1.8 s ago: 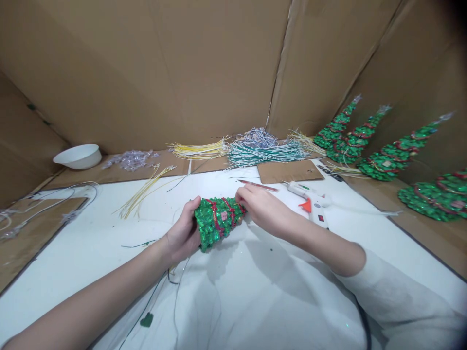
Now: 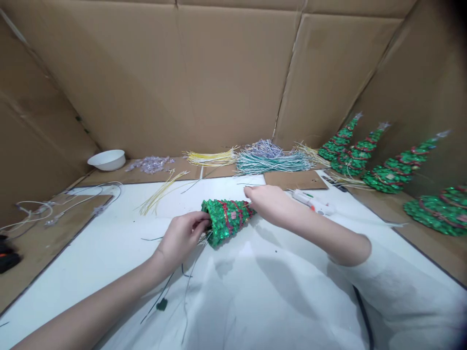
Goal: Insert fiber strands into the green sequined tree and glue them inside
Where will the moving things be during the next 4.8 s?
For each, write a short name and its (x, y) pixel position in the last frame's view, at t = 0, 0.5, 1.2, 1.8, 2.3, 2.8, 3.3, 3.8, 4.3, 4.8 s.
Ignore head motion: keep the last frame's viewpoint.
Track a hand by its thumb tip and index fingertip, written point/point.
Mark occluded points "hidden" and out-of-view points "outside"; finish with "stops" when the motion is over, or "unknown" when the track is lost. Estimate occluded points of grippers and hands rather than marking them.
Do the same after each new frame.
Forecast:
white hot glue gun: (317, 203) (317, 203) (317, 203) (317, 203) (317, 203) (317, 205) (318, 206) (302, 201) (287, 226) (284, 231)
yellow fiber strand: (205, 234) (201, 220) (208, 206) (213, 175) (213, 173) (215, 172) (217, 175) stops
left hand: (211, 226)/(216, 223) (197, 222)/(194, 222) (204, 204)/(211, 202) (216, 180)/(220, 181) (216, 177)/(220, 180) (217, 176)/(222, 179) (218, 180)/(223, 182) (218, 182)/(223, 186) stops
right hand: (255, 202)/(250, 202) (260, 198)/(259, 202) (253, 202)/(248, 206) (249, 204)/(248, 207) (250, 208)/(245, 209) (279, 200)/(287, 205) (314, 207)/(324, 222) (297, 214)/(300, 231) (286, 237)/(281, 236) (286, 244)/(284, 240)

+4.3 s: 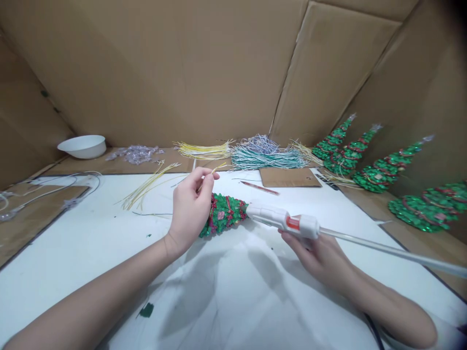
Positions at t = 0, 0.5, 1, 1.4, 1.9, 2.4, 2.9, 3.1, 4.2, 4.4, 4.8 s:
white hot glue gun: (288, 223) (285, 228) (283, 228) (282, 222) (283, 223) (284, 225) (283, 227) (284, 228) (318, 192) (318, 196) (314, 199)
right hand: (285, 234)/(280, 233) (285, 241)/(283, 237) (286, 239)/(282, 235) (284, 237)/(283, 235) (286, 237)/(285, 237) (288, 239)/(289, 239) (289, 240)/(287, 237) (288, 242)/(285, 237) (310, 204)/(316, 206) (310, 205)/(317, 209) (303, 204)/(305, 198)

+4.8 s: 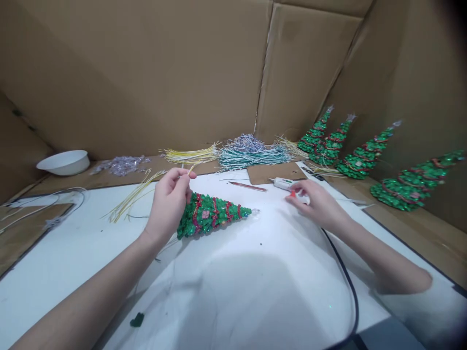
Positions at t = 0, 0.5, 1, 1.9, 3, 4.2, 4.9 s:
green sequined tree with red garland: (207, 214) (206, 209) (205, 209) (200, 208) (191, 215) (194, 213) (194, 212)
yellow fiber strand: (190, 170) (176, 161) (167, 162) (166, 163) (168, 167) (175, 174) (160, 175)
left hand: (191, 176)/(196, 178) (181, 167)/(180, 165) (176, 170)/(176, 168) (173, 171)/(175, 168) (174, 173)/(169, 171) (173, 180)/(180, 180) (166, 184)/(166, 180)
right hand: (287, 198)/(289, 191) (227, 201)/(222, 200) (223, 202)/(225, 202) (221, 215)/(222, 207) (216, 235)/(209, 212) (216, 235)/(209, 209) (218, 233)/(213, 207)

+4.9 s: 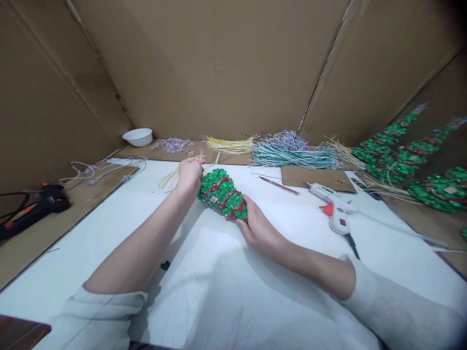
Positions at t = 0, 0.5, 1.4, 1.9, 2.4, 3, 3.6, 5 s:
reddish metal tweezers: (279, 186) (279, 186) (279, 186) (279, 186) (279, 186) (279, 186) (279, 186) (279, 158)
left hand: (203, 165)/(204, 162) (201, 165)/(202, 161) (205, 165)/(208, 161) (213, 173)/(213, 171) (219, 178)/(218, 173) (217, 181)/(220, 175) (218, 180)/(222, 173) (217, 169)/(216, 170)
right hand: (239, 220)/(239, 195) (239, 220)/(241, 195) (248, 212)/(244, 193) (245, 205)/(242, 196) (243, 206)/(243, 198) (242, 206)/(243, 199) (242, 206)/(242, 200) (282, 163)/(280, 168)

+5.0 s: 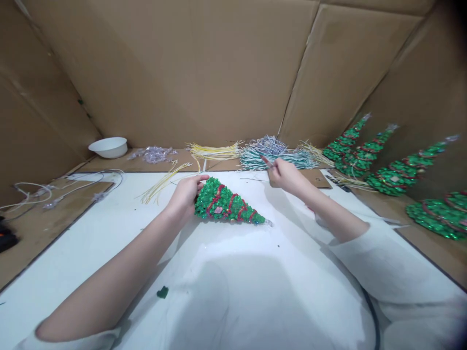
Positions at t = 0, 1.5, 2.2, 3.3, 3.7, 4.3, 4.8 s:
reddish metal tweezers: (268, 162) (277, 218) (274, 220) (275, 224) (275, 217) (273, 225) (270, 233)
yellow fiber strand: (196, 161) (186, 180) (182, 185) (182, 184) (180, 184) (179, 188) (179, 188)
left hand: (210, 177)/(209, 178) (216, 202)/(212, 194) (225, 210)/(227, 203) (227, 213)/(229, 202) (226, 212)/(229, 202) (230, 214)/(231, 201) (231, 215)/(232, 202)
right hand: (272, 167)/(269, 171) (255, 208)/(250, 212) (254, 208)/(251, 204) (258, 206)/(252, 213) (257, 205)/(248, 206) (253, 209)/(247, 212) (251, 213)/(246, 215)

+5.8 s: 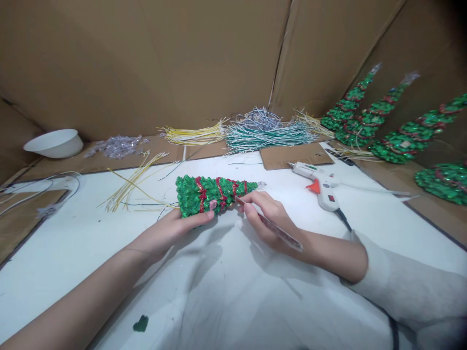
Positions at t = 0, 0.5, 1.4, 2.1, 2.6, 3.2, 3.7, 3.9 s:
reddish metal tweezers: (270, 225) (270, 225) (269, 214) (272, 219) (269, 225) (260, 246) (268, 223) (266, 225)
right hand: (246, 207)/(239, 210) (249, 206)/(241, 209) (244, 200)/(242, 209) (249, 200)/(243, 207) (243, 206)/(237, 209) (238, 216)/(232, 208) (248, 205)/(239, 204) (245, 207)/(238, 207)

